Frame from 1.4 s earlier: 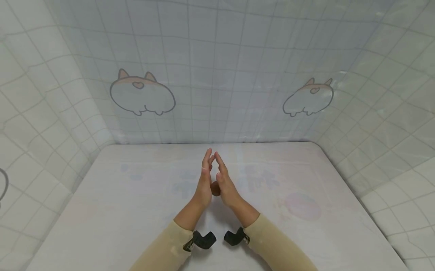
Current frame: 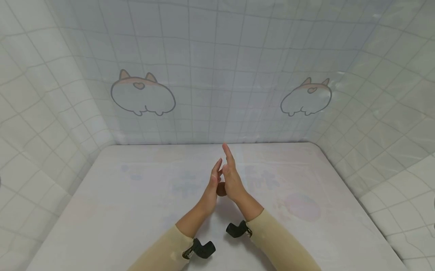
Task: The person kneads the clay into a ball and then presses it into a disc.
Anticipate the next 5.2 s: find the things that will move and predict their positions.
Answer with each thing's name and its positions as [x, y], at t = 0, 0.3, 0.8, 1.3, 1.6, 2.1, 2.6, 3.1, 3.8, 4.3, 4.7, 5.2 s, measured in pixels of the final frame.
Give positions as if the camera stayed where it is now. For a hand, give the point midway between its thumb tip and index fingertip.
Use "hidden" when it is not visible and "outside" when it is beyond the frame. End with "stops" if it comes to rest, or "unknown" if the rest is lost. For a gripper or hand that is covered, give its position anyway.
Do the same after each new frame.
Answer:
left hand: [211, 166] [207, 163] [201, 157] [204, 158] [211, 164] [208, 165] [196, 158] [207, 163] [193, 159] [201, 159] [208, 165] [198, 159]
right hand: [219, 155] [218, 157] [211, 168] [213, 171] [219, 165] [218, 160] [211, 171] [216, 170] [210, 171] [214, 170] [221, 157] [213, 163]

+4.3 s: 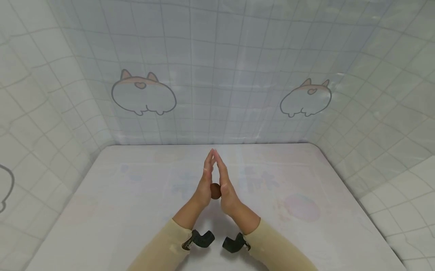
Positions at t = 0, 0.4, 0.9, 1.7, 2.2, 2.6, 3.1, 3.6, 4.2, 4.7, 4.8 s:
left hand: [202, 159] [209, 165] [200, 159] [206, 159] [195, 158] [192, 154] [210, 162] [207, 163] [196, 154] [207, 160] [207, 161]
right hand: [215, 169] [222, 157] [214, 163] [217, 163] [209, 163] [208, 169] [220, 162] [216, 158] [211, 169] [219, 158] [218, 156]

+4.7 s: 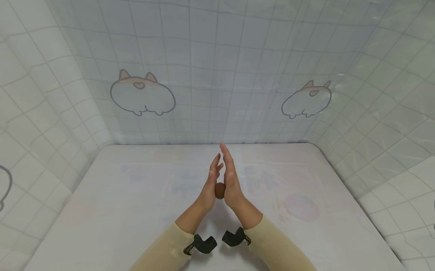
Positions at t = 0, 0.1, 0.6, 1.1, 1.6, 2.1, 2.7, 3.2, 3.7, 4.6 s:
left hand: [208, 161] [208, 162] [192, 156] [200, 155] [210, 163] [209, 165] [208, 161] [214, 168] [210, 165] [203, 162]
right hand: [220, 160] [220, 158] [210, 164] [212, 171] [222, 159] [218, 159] [215, 171] [225, 160] [217, 162] [216, 162]

